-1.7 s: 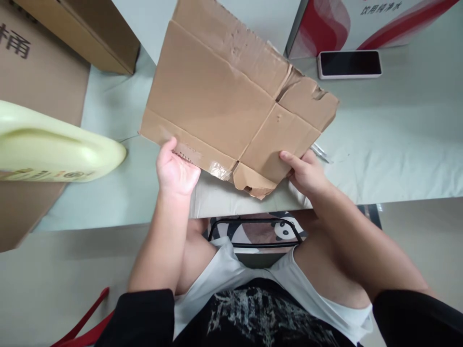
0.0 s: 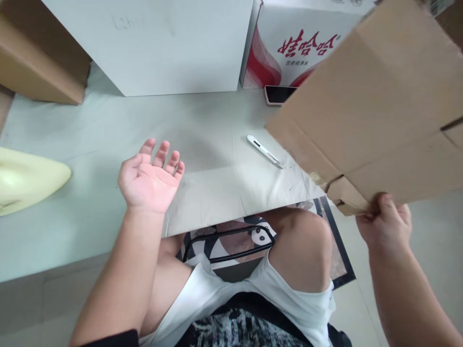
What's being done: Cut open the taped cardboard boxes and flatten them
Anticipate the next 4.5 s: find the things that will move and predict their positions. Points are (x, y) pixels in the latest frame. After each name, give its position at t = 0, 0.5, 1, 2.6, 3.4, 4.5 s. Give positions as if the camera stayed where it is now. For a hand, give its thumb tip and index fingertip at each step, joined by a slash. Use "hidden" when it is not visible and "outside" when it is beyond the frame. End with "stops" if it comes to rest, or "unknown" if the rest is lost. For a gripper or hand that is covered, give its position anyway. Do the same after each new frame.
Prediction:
brown cardboard box with torn tape marks: (380, 111) (406, 49) (353, 61) stops
brown cardboard box with taped seam: (42, 56) (42, 56) (42, 56) outside outside (193, 158)
left hand: (141, 153)/(148, 143) (145, 155)/(153, 144) (144, 148)/(153, 143) (64, 165)/(70, 170) outside/(3, 193) (130, 154)/(141, 145)
right hand: (366, 192)/(385, 200) (395, 112)/(398, 101) (364, 92)/(357, 90) outside (74, 107)/(87, 116) (270, 188)/(251, 161)

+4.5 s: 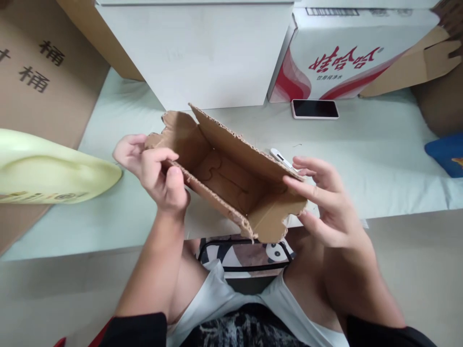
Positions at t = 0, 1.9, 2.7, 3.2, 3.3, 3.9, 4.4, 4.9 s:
brown cardboard box with taped seam: (228, 178) (265, 152) (252, 154) (248, 162) (247, 162) (238, 162) stops
white utility knife: (284, 161) hidden (285, 159) (371, 183) (354, 200) (336, 208) (327, 226) (324, 235)
left hand: (175, 168)/(181, 158) (222, 166)/(217, 174) (238, 207)/(248, 184) (254, 218)/(253, 188) stops
right hand: (296, 208)/(280, 181) (281, 182)/(271, 166) (292, 168)/(292, 164) (328, 175)/(345, 176) (304, 188)/(316, 191) (284, 186)/(281, 186) (274, 199)/(268, 197) (277, 203)/(272, 207)

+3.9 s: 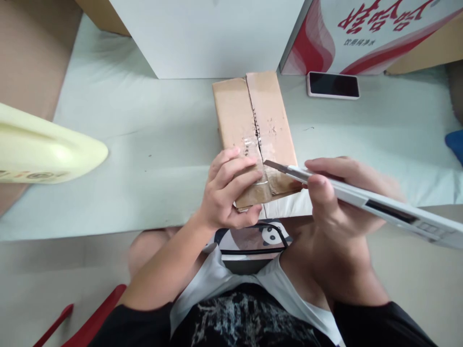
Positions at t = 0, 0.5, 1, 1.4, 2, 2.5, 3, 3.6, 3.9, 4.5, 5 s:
brown cardboard box with taped seam: (256, 137) (255, 138) (255, 138) (255, 139) (258, 139) (258, 140) (259, 140) (260, 138) (256, 134) (209, 122) (233, 204)
white utility knife: (369, 202) (354, 223) (349, 233) (344, 239) (358, 254) (359, 249) (362, 247) (394, 260) (390, 209) (300, 145) (298, 142)
left hand: (261, 209)/(263, 175) (262, 208)/(264, 176) (263, 208)/(262, 176) (263, 207)/(264, 175) (264, 210)/(264, 178) (266, 210)/(264, 179) (265, 209)/(265, 178) (266, 213)/(263, 178) (250, 209)/(237, 164) (136, 141)/(152, 133) unknown
right hand: (307, 174)/(301, 173) (290, 188)/(284, 186) (293, 193)/(287, 198) (285, 199)/(283, 203) (293, 210)/(288, 209) (299, 206)/(296, 216) (295, 207)/(290, 211) (331, 219)/(329, 227) (396, 200)/(412, 201) (304, 156)/(297, 143) (349, 179)/(305, 172)

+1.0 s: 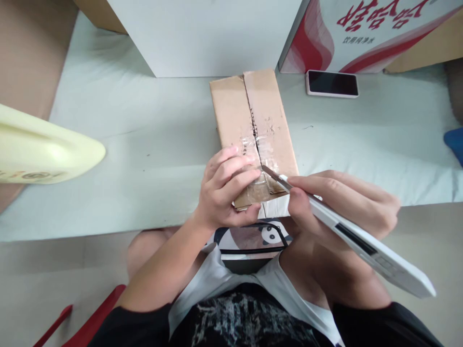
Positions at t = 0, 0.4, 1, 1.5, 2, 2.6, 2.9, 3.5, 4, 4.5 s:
brown cardboard box with taped seam: (253, 137) (253, 138) (256, 137) (256, 138) (257, 138) (259, 137) (253, 132) (206, 120) (232, 203) (250, 208)
white utility knife: (347, 231) (343, 238) (357, 253) (358, 247) (361, 245) (393, 259) (389, 207) (299, 144) (297, 140) (297, 140)
left hand: (261, 207)/(261, 175) (262, 206)/(262, 173) (263, 210)/(263, 176) (264, 209)/(262, 178) (264, 208)/(263, 177) (265, 212)/(262, 177) (248, 208)/(235, 163) (132, 140)/(148, 132) unknown
right hand: (291, 191)/(285, 197) (283, 197)/(281, 202) (291, 209)/(287, 207) (298, 204)/(294, 214) (294, 205)/(289, 210) (330, 217)/(327, 225) (395, 198)/(411, 198) (303, 155)/(296, 142) (347, 177)/(304, 171) (337, 170)/(294, 155)

